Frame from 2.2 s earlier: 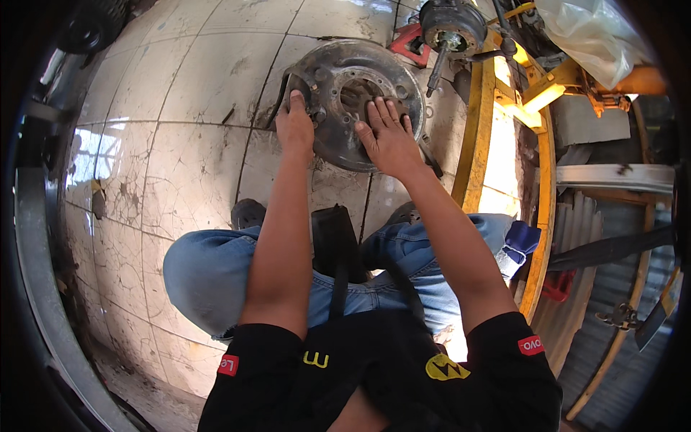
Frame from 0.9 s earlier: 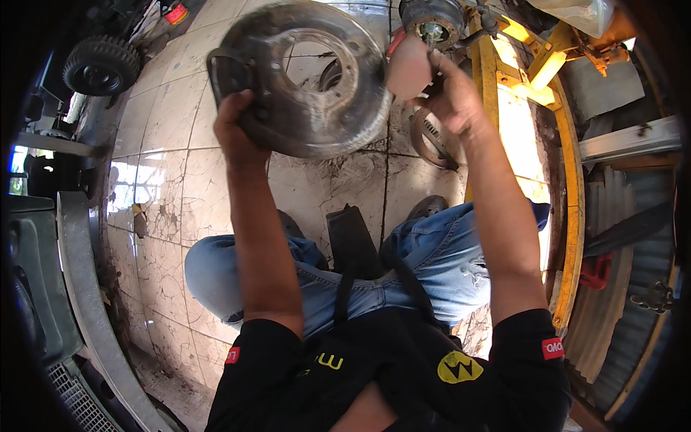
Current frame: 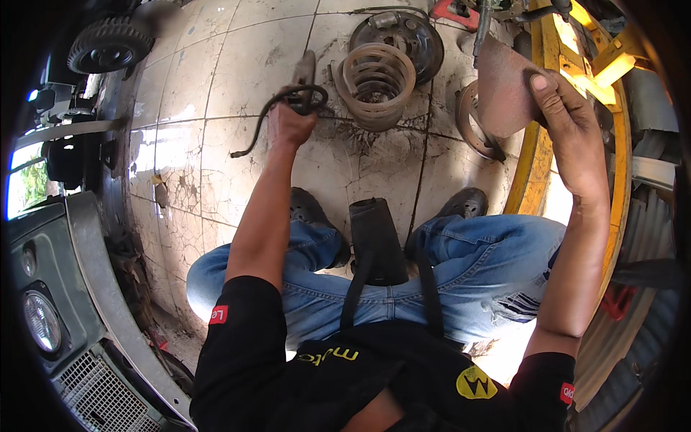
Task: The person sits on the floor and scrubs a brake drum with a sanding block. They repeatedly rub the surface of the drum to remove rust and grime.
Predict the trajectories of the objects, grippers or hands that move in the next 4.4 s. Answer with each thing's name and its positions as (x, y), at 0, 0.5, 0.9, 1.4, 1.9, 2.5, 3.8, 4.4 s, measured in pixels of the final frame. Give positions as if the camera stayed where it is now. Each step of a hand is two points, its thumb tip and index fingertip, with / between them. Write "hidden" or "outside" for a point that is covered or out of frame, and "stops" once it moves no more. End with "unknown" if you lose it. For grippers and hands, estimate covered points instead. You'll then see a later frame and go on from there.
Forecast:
round metal brake backing plate with hose: (304, 86) (309, 84) (317, 92) (284, 107) (225, 21) (363, 74) (372, 78) (372, 78)
reddish-brown sandpaper sheet: (505, 89) (512, 89) (511, 88) (509, 85) (500, 72) (520, 84) (404, 60) (411, 94)
left hand: (315, 111)/(299, 92) (312, 111)/(300, 92) (320, 126)/(306, 108) (291, 105)/(273, 91) (164, 68)/(167, 50) (318, 112)/(322, 92) (339, 114)/(347, 100) (338, 113)/(343, 100)
right hand: (536, 77)/(520, 83) (540, 82)/(524, 79) (534, 81)/(521, 85) (532, 75)/(518, 77) (524, 60)/(508, 62) (544, 74)/(531, 84) (382, 79)/(407, 46) (389, 119)/(411, 80)

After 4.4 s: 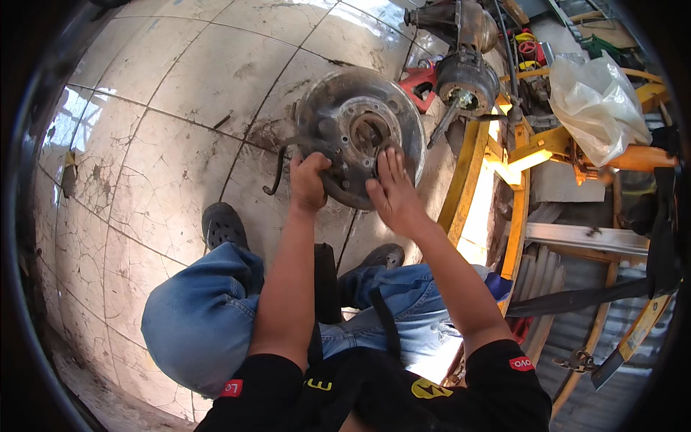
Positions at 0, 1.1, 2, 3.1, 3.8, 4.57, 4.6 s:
reddish-brown sandpaper sheet: (388, 160) (382, 134) (367, 136) hidden (366, 144) (366, 146) (360, 137)
left hand: (320, 157)/(327, 146) (324, 149)/(328, 147) (313, 133)/(323, 129) (314, 115)/(324, 123) stops
right hand: (368, 176)/(387, 147) (385, 152)/(380, 142) (347, 189)/(352, 144) unknown

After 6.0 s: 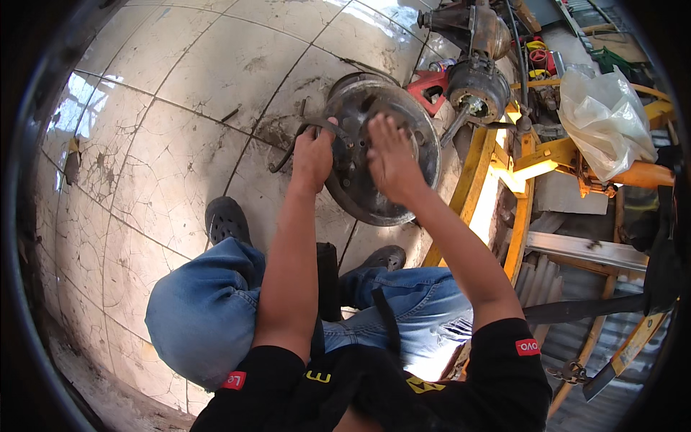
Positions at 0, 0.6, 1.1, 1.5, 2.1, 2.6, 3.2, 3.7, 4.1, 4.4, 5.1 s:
reddish-brown sandpaper sheet: (385, 124) (380, 120) (389, 116) (375, 121) (403, 112) (392, 119) (391, 121) (397, 122) (383, 131) (371, 146) (374, 147)
right hand: (373, 151)/(374, 121) (375, 142)/(379, 114) (375, 137)/(377, 111) (375, 136)/(382, 111) (382, 126)/(392, 107) (371, 137)/(376, 112) (380, 136)/(384, 110) (385, 136)/(394, 111) (372, 146)/(382, 119) (361, 168)/(367, 138) (363, 171)/(366, 139)

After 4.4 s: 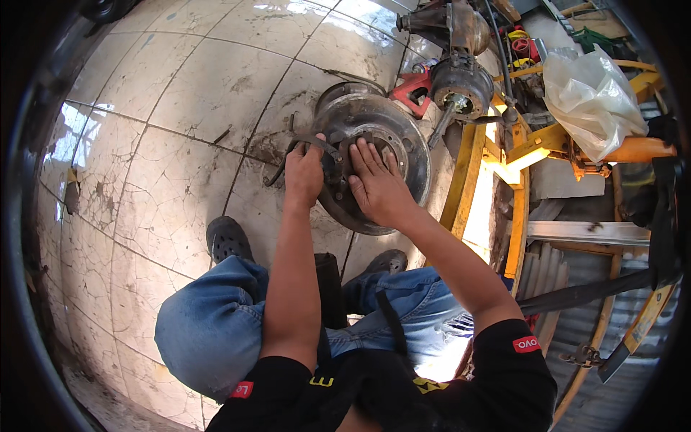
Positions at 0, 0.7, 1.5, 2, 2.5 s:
reddish-brown sandpaper sheet: (361, 154) (363, 155) (366, 152) (360, 126) (361, 128)
right hand: (353, 178)/(356, 147) (355, 180)/(355, 149) (354, 172)/(355, 142) (354, 147)/(354, 118) (352, 141)/(362, 114)

